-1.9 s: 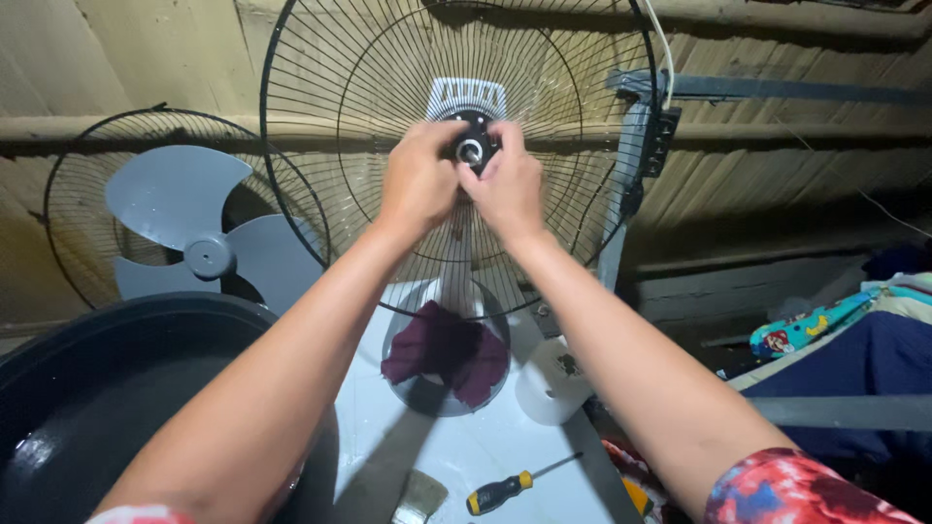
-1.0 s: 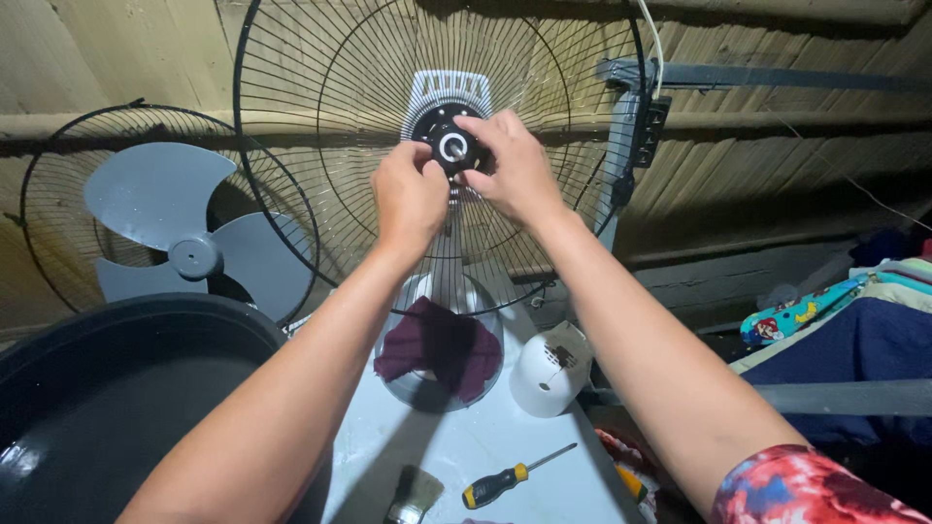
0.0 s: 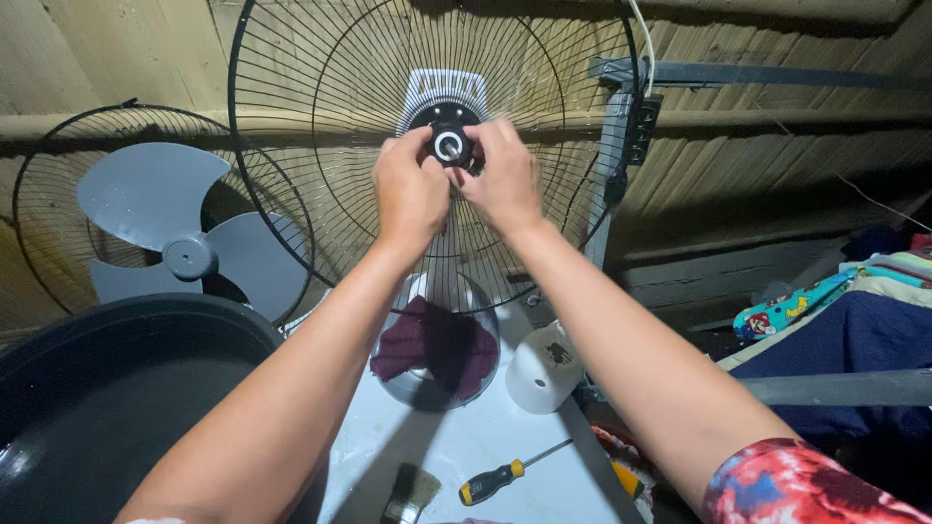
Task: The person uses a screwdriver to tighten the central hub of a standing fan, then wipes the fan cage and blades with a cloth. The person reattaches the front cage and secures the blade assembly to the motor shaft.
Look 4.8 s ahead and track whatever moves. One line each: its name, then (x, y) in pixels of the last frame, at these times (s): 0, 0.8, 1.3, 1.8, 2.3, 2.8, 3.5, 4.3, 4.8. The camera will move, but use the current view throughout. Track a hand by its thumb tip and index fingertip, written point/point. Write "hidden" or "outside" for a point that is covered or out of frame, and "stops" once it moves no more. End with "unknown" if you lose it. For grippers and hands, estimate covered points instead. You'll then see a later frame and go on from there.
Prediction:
black round lock nut: (449, 146) (445, 141) (438, 140) (438, 135) (433, 137) (433, 139) (430, 137) (434, 137) (438, 139)
black wire rear fan cage: (441, 137) (437, 132) (433, 133) (423, 129) (420, 131) (421, 133) (423, 132) stops
left hand: (428, 157)/(426, 133) (368, 151)/(365, 131) (297, 131)/(211, 107) (253, 143)/(243, 133) (251, 145)/(243, 139) (251, 145)/(245, 139) (254, 144)/(249, 138) stops
right hand: (449, 169)/(467, 132) (438, 163)/(457, 116) (421, 163)/(453, 141) (412, 130)/(459, 140) (410, 142)/(454, 127) (413, 148)/(452, 119) (418, 153)/(438, 113) (410, 149)/(461, 129) (414, 144)/(459, 134)

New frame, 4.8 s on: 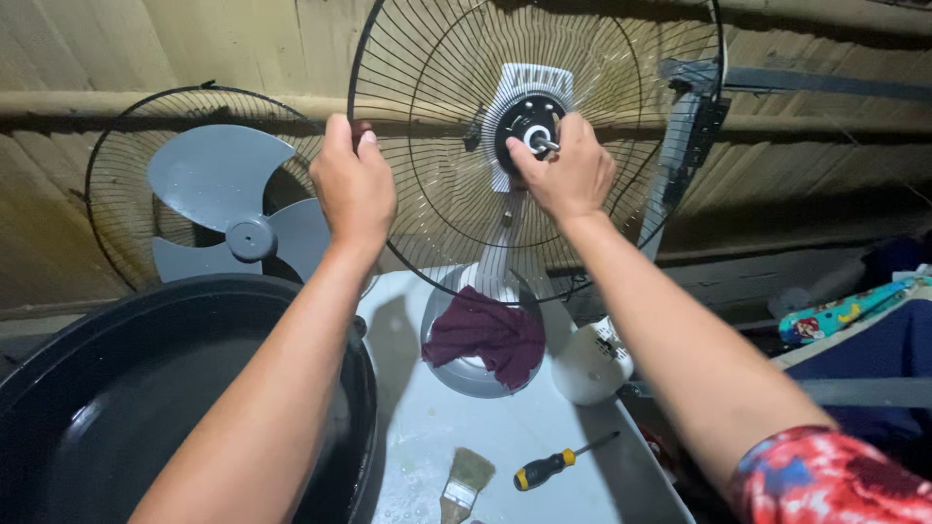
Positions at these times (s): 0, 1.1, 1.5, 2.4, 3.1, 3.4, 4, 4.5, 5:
black round lock nut: (537, 140) (535, 120) stops
gray three-blade fan propeller: (249, 239) (232, 222) (206, 201) (570, 339) (700, 379) (669, 377) (649, 388) (642, 410) (578, 373)
maroon cloth: (485, 336) (485, 336) (485, 336) hidden (504, 349) (683, 372) (652, 378) (612, 262) (869, 463)
left hand: (368, 131)/(363, 131) (262, 245)/(209, 206) (240, 223)/(180, 185) (498, 350)/(491, 345) (479, 324)/(484, 325) (684, 390)/(665, 362) (668, 320)/(683, 281) (586, 214)/(597, 215) (926, 385)/outside
right hand: (511, 143)/(558, 136) (396, 302)/(406, 311) (381, 319)/(394, 326) (570, 380)/(557, 356) (712, 414)/(675, 396) (671, 412)/(645, 410) (676, 442)/(646, 425) (667, 444)/(631, 431) (635, 345)/(596, 322)

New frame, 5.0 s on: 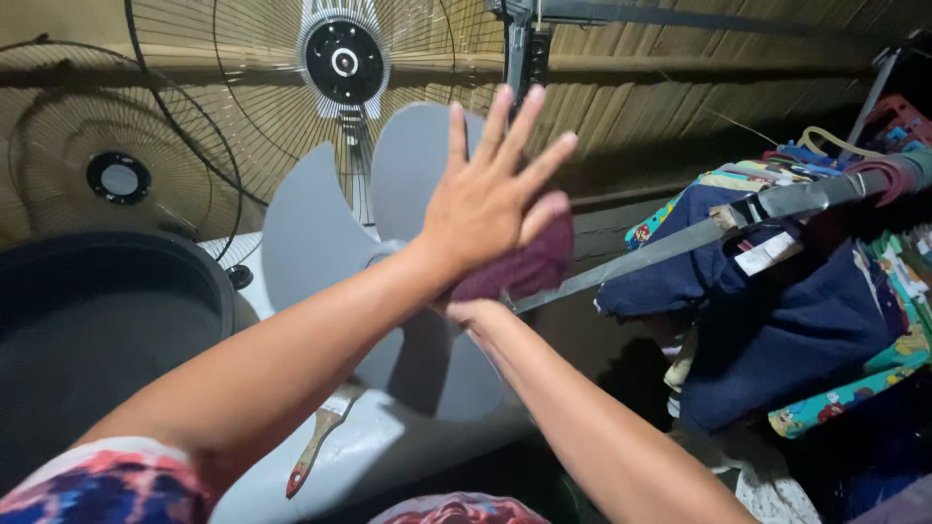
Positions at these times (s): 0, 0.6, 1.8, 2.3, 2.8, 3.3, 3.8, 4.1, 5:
gray three-blade fan propeller: (408, 272) (419, 265) (466, 162) (456, 152) (510, 175) (509, 201) (508, 240) (474, 288) (486, 305)
maroon cloth: (521, 255) (462, 191) (469, 283) (358, 278) (401, 285) (432, 222) (479, 181) (462, 145) (550, 225)
left hand: (553, 197)/(553, 132) (462, 188)/(428, 103) (450, 267)/(434, 221) (365, 247)/(378, 248) (392, 312)/(398, 259) (458, 217)/(441, 204) (484, 183)/(484, 156) (462, 137)/(464, 125) (554, 240)/(550, 167)
right hand: (445, 239)/(418, 228) (400, 269)/(395, 265) (465, 162)/(423, 174) (459, 153)/(407, 151) (540, 179)/(479, 162) (561, 200)/(519, 180) (551, 234)/(498, 234) (519, 304)/(457, 306) (493, 291)/(466, 275)

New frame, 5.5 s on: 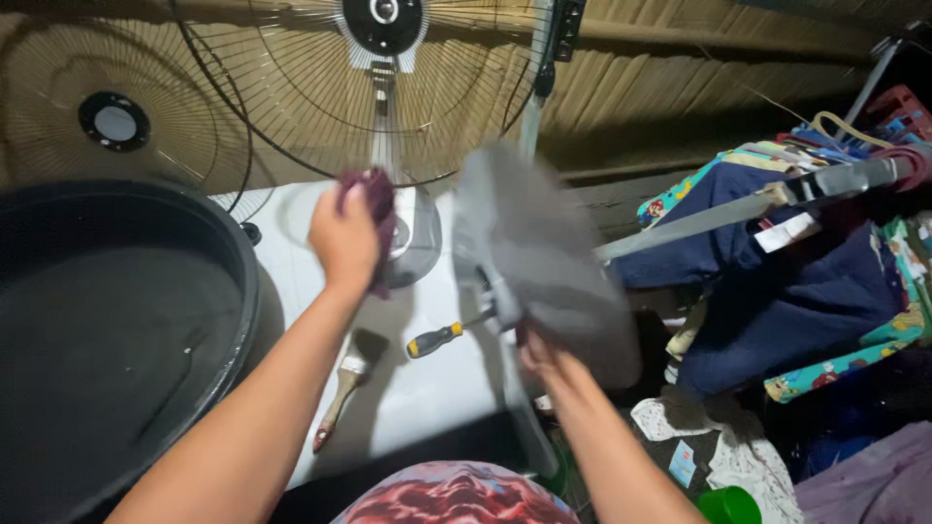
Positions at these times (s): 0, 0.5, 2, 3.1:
gray three-blade fan propeller: (504, 298) (520, 269) (414, 14) (374, 24)
maroon cloth: (371, 215) (351, 226) (373, 204) (373, 204)
left hand: (356, 192)/(348, 188) (363, 230)/(343, 206) (272, 16)/(282, 11) (401, 69)/outside
right hand: (544, 292)/(526, 279) (552, 274)/(529, 263) (378, 23)/outside (405, 31)/(414, 21)

